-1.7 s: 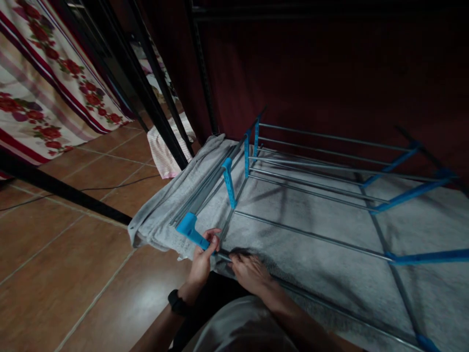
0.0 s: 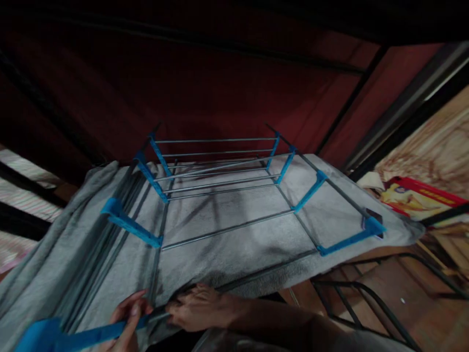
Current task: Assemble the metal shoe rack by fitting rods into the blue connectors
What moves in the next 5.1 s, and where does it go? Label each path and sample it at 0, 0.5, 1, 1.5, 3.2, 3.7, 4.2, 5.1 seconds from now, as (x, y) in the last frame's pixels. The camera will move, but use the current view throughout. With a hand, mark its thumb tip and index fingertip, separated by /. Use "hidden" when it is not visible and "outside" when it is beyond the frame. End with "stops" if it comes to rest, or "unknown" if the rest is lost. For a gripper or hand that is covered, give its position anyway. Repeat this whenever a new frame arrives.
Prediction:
metal shoe rack with blue connectors: (229, 207) (227, 203) (230, 201) (232, 198) (226, 200) (231, 206) stops
right hand: (167, 324)/(172, 313) (206, 304)/(206, 289) (306, 262)/(301, 263) (329, 250)/(327, 257) (327, 250)/(322, 257) (320, 262)/(312, 269) unknown

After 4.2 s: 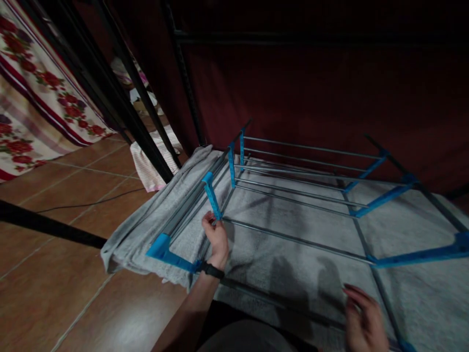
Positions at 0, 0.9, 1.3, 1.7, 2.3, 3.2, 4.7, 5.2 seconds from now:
left hand: (219, 222)/(213, 215) (221, 222)/(222, 219) (221, 225)/(223, 219) (221, 225)/(223, 219) (225, 227)/(227, 222) (226, 226)/(227, 221) unknown

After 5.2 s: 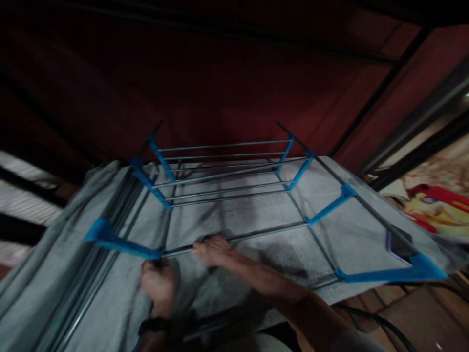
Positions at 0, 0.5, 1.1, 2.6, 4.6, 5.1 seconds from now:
right hand: (195, 252)/(198, 251) (196, 256)/(198, 253) (196, 256)/(199, 254) (197, 254)/(201, 253) (275, 229)/(276, 228) (283, 231)/(278, 227)

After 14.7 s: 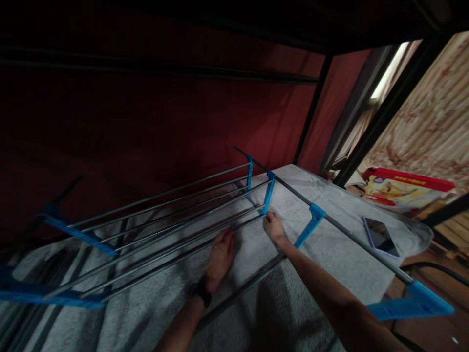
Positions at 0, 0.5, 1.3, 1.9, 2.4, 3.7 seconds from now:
metal shoe rack with blue connectors: (209, 262) (216, 254) (215, 249) (217, 251) stops
left hand: (232, 241)/(237, 235) (265, 216)/(263, 216) (262, 217)/(261, 215) stops

